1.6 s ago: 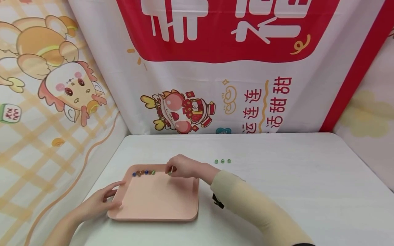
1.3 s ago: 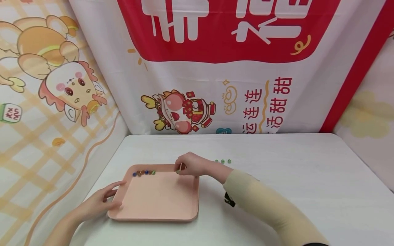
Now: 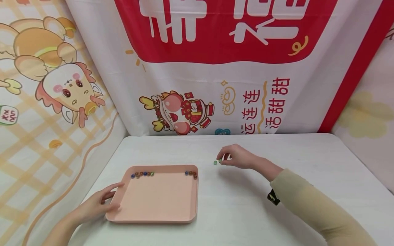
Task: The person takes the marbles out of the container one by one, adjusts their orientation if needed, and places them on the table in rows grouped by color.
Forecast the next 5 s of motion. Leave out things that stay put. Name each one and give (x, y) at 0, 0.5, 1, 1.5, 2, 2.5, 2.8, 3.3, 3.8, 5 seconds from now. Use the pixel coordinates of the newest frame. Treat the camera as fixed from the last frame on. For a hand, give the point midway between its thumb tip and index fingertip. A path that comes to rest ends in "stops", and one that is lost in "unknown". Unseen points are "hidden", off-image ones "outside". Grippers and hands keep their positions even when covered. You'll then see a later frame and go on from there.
green glass marble: (220, 161) (231, 160) (234, 161) stops
right hand: (215, 162) (227, 160) (231, 160) (231, 162) (230, 162) (230, 162) (229, 159) (212, 156) (185, 158) (150, 176)

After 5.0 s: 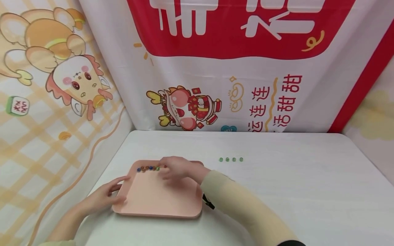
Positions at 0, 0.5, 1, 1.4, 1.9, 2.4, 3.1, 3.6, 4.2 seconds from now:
green glass marble: (158, 168) (157, 169) hidden hidden hidden hidden (179, 171) (196, 168) (223, 162)
right hand: (156, 171) (153, 176) (154, 177) (160, 175) (166, 175) (167, 177) (175, 174) (191, 171) (217, 165)

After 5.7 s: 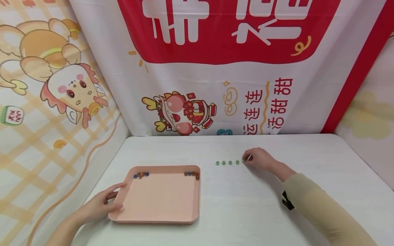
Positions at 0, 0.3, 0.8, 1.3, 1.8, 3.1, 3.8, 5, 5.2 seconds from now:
amber glass marble: (198, 178) (198, 178) (198, 178) (198, 178) (198, 178) (198, 178) hidden hidden (195, 170)
right hand: (240, 162) (241, 163) (240, 162) (238, 159) (219, 160) (186, 175) (186, 179) (187, 179) (189, 171)

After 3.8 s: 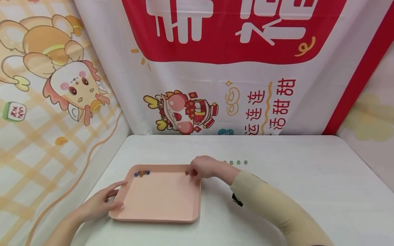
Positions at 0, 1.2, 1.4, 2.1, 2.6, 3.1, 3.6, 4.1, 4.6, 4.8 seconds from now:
amber glass marble: hidden hidden (197, 169) (211, 160) (220, 166) (220, 168) stops
right hand: (187, 178) (188, 179) (190, 171) (206, 161) (215, 166) (216, 169) (215, 170) (215, 170) (215, 157) (210, 159)

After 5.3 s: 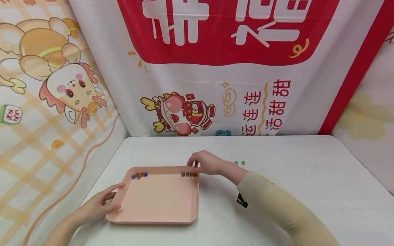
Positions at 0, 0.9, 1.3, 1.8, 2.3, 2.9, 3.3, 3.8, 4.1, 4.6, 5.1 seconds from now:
amber glass marble: (183, 174) hidden hidden hidden (184, 176) (183, 177) (185, 174) (201, 170) (212, 165) (221, 165) (227, 168)
right hand: (185, 170) (173, 180) (176, 178) (178, 175) (179, 177) (178, 179) (180, 176) (195, 172) (207, 167) (217, 166) (223, 168)

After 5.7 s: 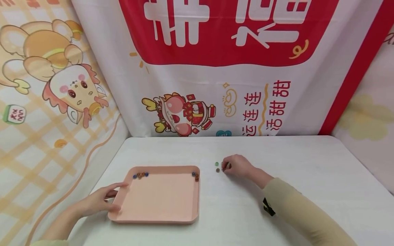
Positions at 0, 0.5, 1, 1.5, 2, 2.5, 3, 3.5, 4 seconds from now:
right hand: (221, 171) (220, 171) (220, 170) (214, 160) (197, 167) (187, 178) stops

